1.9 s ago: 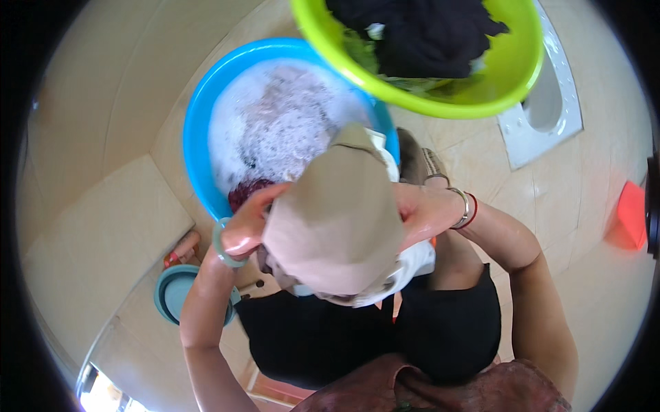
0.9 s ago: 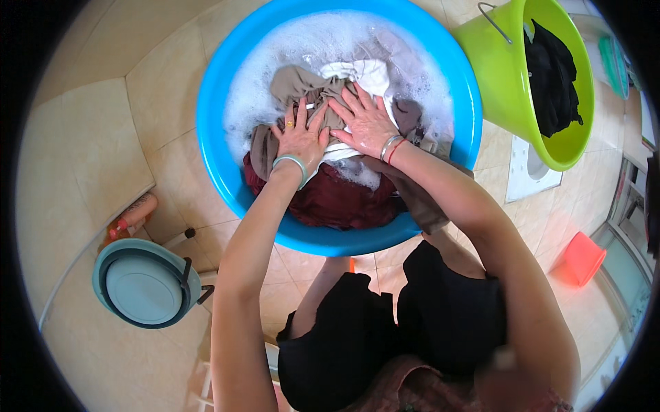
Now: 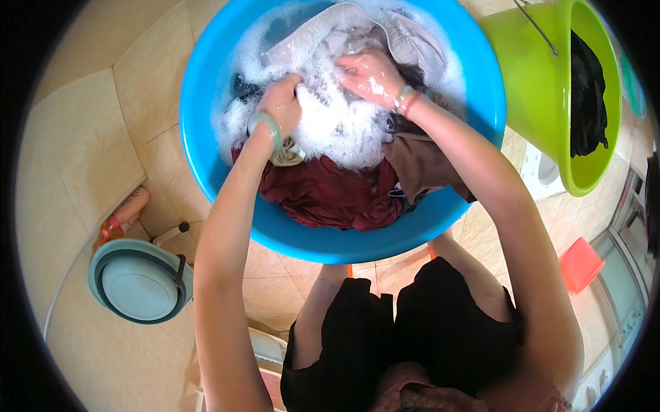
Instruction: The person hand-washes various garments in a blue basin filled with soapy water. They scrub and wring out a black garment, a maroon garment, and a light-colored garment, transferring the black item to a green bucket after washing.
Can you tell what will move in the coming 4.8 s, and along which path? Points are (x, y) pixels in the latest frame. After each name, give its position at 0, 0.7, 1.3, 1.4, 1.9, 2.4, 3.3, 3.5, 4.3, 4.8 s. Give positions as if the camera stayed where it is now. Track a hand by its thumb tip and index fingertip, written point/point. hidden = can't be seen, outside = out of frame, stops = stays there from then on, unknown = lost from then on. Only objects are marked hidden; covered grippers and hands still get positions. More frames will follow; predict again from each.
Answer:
bundle of beige, white and brown clothes: (345, 108) (368, 113) (395, 143) (395, 147) (401, 123) (407, 140) (402, 178) (402, 178) hidden hidden
maroon garment: (330, 196) (296, 181) (351, 188) (351, 188) (331, 171) (288, 107) (310, 127) (311, 116) (343, 171) (343, 192)
black garment with blue trim: hidden hidden (331, 212) (331, 212) (331, 212) (331, 212) (331, 212) (331, 212) (269, 205) (293, 82)
pale pinkish-white garment: (361, 39) (361, 39) (361, 39) (361, 39) (361, 39) (361, 39) (361, 39) (409, 76) (412, 151) (414, 169)
left hand: (305, 95)/(315, 84) (375, 183)/(361, 154) (339, 113)/(339, 96) (351, 133)/(357, 99) (294, 176)/(301, 155) (247, 131)/(237, 117) (353, 188)/(353, 159) (332, 179)/(337, 139) (242, 204)/(228, 154) (248, 76)/outside
right hand: (342, 82)/(345, 73) (397, 150)/(386, 124) (384, 82)/(391, 81) (383, 74)/(389, 79) (459, 93)/(439, 94) (437, 143)/(436, 143) (326, 100)/(305, 61) (352, 93)/(348, 61) (383, 230)/(371, 205) (358, 211)/(360, 171)

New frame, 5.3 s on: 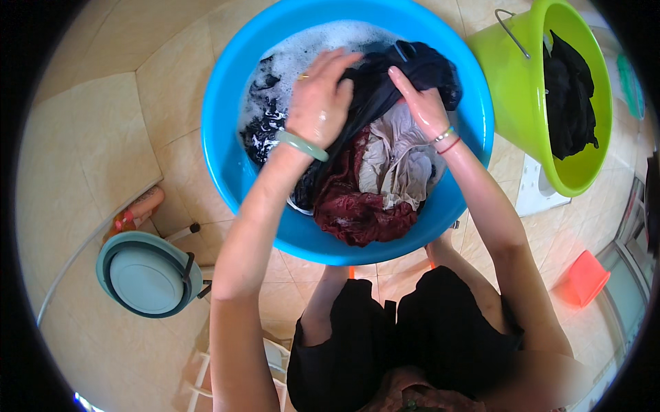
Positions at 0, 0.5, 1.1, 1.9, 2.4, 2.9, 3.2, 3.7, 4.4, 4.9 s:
black garment with blue trim: (382, 88) (348, 112) (346, 127) (335, 121) (326, 82) (304, 80) (306, 77) (320, 95) (336, 88) (324, 88)
left hand: (347, 83)/(355, 57) (327, 88)/(311, 89) (333, 104)/(308, 124) (305, 133)/(305, 128) (235, 49)/(245, 55) (330, 87)/(331, 76) (324, 83)/(333, 72) (284, 77)/(313, 81) (287, 86)/(302, 80) (310, 80)/(334, 71)
right hand: (389, 75)/(387, 73) (385, 94)/(405, 111) (386, 122)/(402, 134) (365, 98)/(381, 90) (397, 43)/(393, 35) (371, 93)/(367, 73) (352, 86)/(358, 70) (282, 186)/(278, 166) (366, 71)/(375, 58) (311, 148)/(315, 136)

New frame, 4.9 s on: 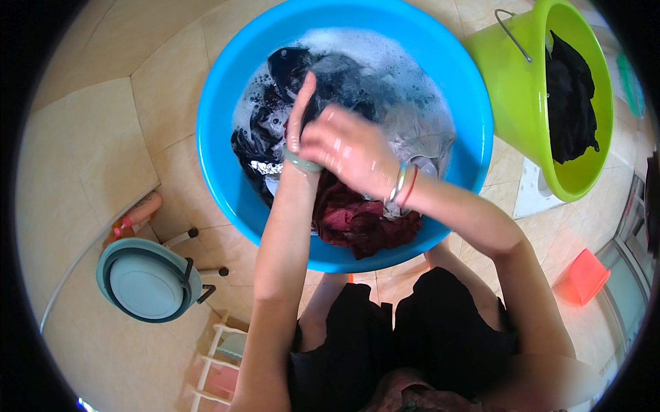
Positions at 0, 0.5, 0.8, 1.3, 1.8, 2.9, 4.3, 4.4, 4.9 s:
black garment with blue trim: (325, 93) (334, 97) (340, 113) (331, 88) (333, 118) (344, 89) (325, 88) (324, 85) (335, 91)
left hand: (310, 83)/(335, 73) (300, 92)/(320, 90) (305, 102)/(322, 100) (310, 82)/(316, 75) (312, 84)/(335, 73) (287, 110)/(322, 77) (285, 100)/(309, 106) (292, 99)/(312, 108) (299, 88)/(316, 77)
right hand: (312, 153)/(316, 141) (281, 176)/(295, 171) (342, 83)/(347, 85) (373, 80)/(381, 75) (290, 218)/(295, 206) (404, 77)/(409, 69) (292, 131)/(310, 133) (303, 118)/(319, 122) (375, 83)/(384, 77)

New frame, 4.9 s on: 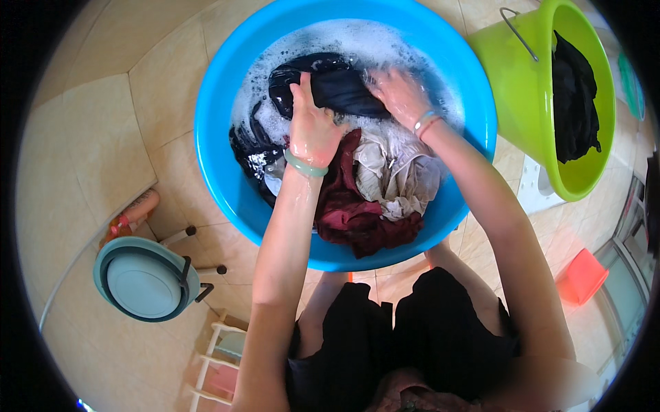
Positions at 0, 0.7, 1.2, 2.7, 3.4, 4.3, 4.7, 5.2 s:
black garment with blue trim: (335, 90) (338, 101) (348, 94) (347, 91) (328, 107) (340, 81) (323, 82) (324, 93)
left hand: (299, 87)/(316, 75) (302, 99)/(322, 106) (298, 91)/(313, 78) (297, 92)/(320, 80) (308, 84)/(322, 66) (289, 89)/(307, 76) (304, 89)/(307, 75) (305, 86)/(331, 76)
right hand: (375, 81)/(385, 76) (282, 187)/(293, 185) (377, 70)/(388, 62) (376, 69)/(385, 60) (295, 218)/(304, 207) (376, 69)/(388, 56) (376, 81)/(376, 69) (314, 165)/(322, 151)

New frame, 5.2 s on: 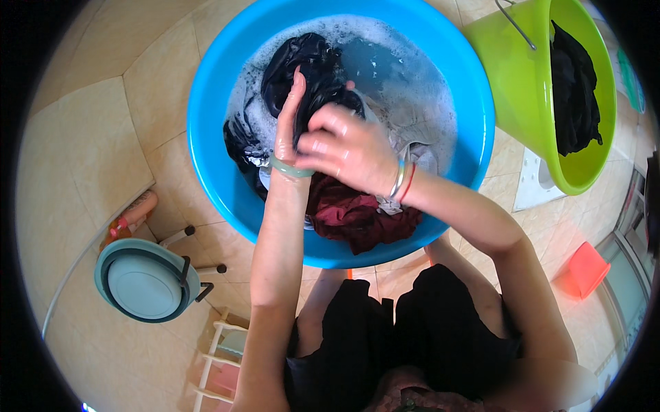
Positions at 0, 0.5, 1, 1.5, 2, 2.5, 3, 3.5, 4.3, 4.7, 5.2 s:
black garment with blue trim: (315, 88) (313, 85) (348, 107) (345, 78) (314, 83) (327, 104) (345, 82) (309, 81) (322, 117) (324, 76) (307, 106)
left hand: (295, 81)/(322, 70) (280, 103)/(305, 90) (370, 144)/(369, 116) (307, 70)/(303, 51) (303, 67)/(322, 57) (298, 97)/(330, 88) (292, 87)/(294, 75) (298, 65)/(311, 56) (288, 96)/(308, 89) (273, 83)/(286, 73) (288, 70)/(323, 69)
right hand: (306, 162)/(314, 147) (275, 164)/(291, 159) (373, 79)/(366, 55) (368, 80)/(381, 48) (316, 125)/(324, 100) (288, 172)/(299, 164) (376, 55)/(386, 41) (325, 103)/(332, 82) (311, 101)/(322, 94) (357, 85)/(369, 61) (301, 189)/(289, 184)

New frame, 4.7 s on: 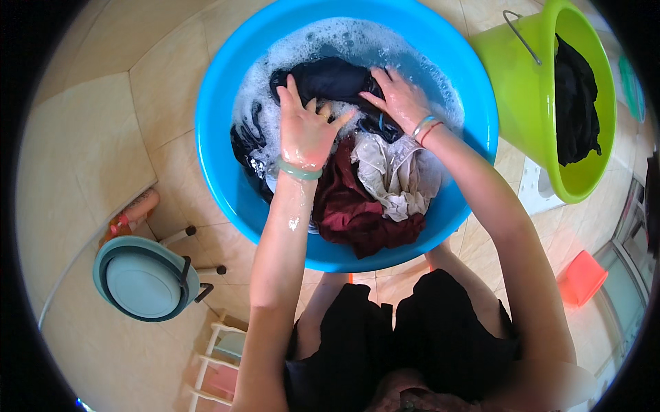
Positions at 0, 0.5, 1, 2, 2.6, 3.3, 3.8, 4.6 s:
black garment with blue trim: (332, 82) (317, 112) (315, 100) (324, 105) (323, 123) (338, 71) (339, 93) (345, 131)
left hand: (282, 87)/(295, 78) (300, 76)/(333, 76) (297, 102)/(303, 86) (298, 69)/(333, 69) (282, 99)/(304, 94) (325, 106)/(315, 89) (292, 87)/(325, 85) (303, 104)/(326, 92)
right hand: (365, 92)/(376, 69) (308, 194)/(298, 188) (284, 160)/(298, 154) (316, 181)/(310, 169) (308, 110)/(319, 101) (349, 74)/(345, 40) (337, 122)/(334, 99) (330, 87)/(340, 79)

